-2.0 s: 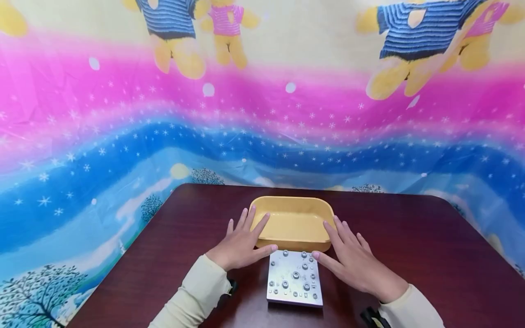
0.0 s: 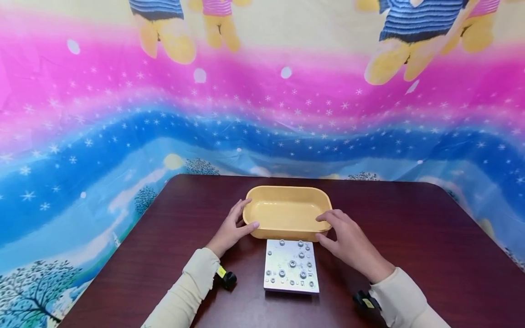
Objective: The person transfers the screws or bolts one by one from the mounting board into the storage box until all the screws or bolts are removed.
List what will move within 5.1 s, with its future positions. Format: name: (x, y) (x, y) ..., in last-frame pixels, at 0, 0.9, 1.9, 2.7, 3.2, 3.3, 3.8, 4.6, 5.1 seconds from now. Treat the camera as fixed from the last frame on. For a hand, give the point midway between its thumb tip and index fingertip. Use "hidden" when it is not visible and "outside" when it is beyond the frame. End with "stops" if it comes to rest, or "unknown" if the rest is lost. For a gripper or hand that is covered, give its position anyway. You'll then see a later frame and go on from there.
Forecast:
small silver bolt: (308, 248) hidden (306, 241) (296, 212) (297, 216) (297, 216) (290, 226) hidden hidden
right hand: (320, 230) (312, 251) (307, 233) (298, 211) (297, 214) (297, 215) (298, 214) (297, 209) (299, 225)

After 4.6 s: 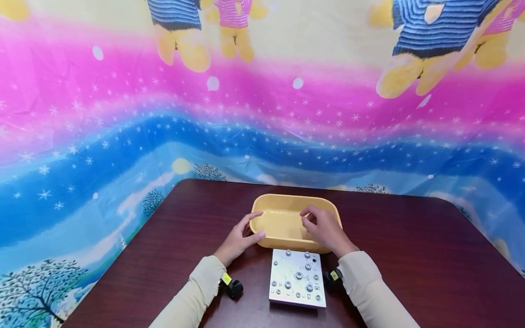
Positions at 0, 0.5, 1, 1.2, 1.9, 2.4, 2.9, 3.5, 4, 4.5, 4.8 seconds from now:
small silver bolt: (316, 277) (316, 277) (316, 275) (316, 275) (316, 275) hidden hidden hidden (312, 257) (310, 243) (309, 235)
right hand: (305, 218) (307, 234) (319, 276) (321, 278) (320, 278) (320, 278) (318, 276) (317, 273) (312, 261) (314, 237) (312, 230)

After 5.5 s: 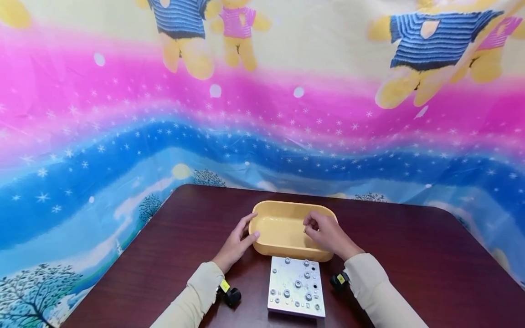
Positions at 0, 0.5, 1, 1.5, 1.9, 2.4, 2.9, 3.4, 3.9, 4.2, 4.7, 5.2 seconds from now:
right hand: (308, 228) (308, 226) (307, 232) (307, 233) (308, 232) (308, 228) (306, 220) (306, 254) (318, 284) (318, 299) (324, 305) (326, 306)

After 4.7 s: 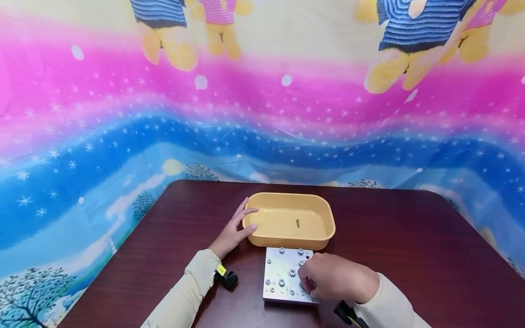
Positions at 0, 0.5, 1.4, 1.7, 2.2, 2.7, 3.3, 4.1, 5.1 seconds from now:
right hand: (317, 294) (319, 294) (316, 295) (314, 294) (312, 294) (310, 293) (310, 281) (312, 231) (306, 219)

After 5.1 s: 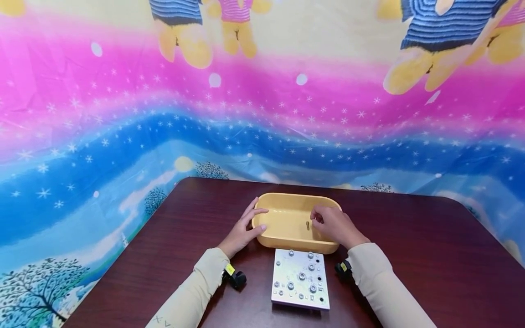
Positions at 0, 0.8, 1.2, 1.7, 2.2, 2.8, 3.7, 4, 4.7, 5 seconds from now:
right hand: (317, 221) (315, 224) (315, 225) (315, 224) (316, 224) (316, 223) (321, 211) (315, 219) (306, 251) (305, 266)

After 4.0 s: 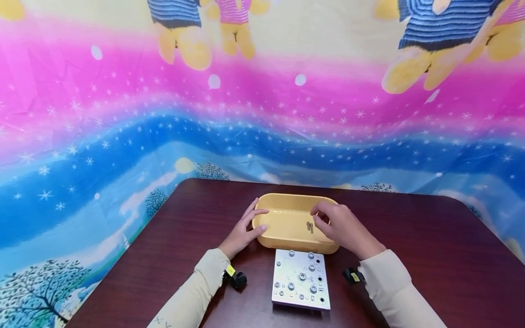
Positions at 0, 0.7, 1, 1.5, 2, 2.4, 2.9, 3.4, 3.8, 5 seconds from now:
right hand: (315, 219) (305, 251) (304, 266) (303, 282) stops

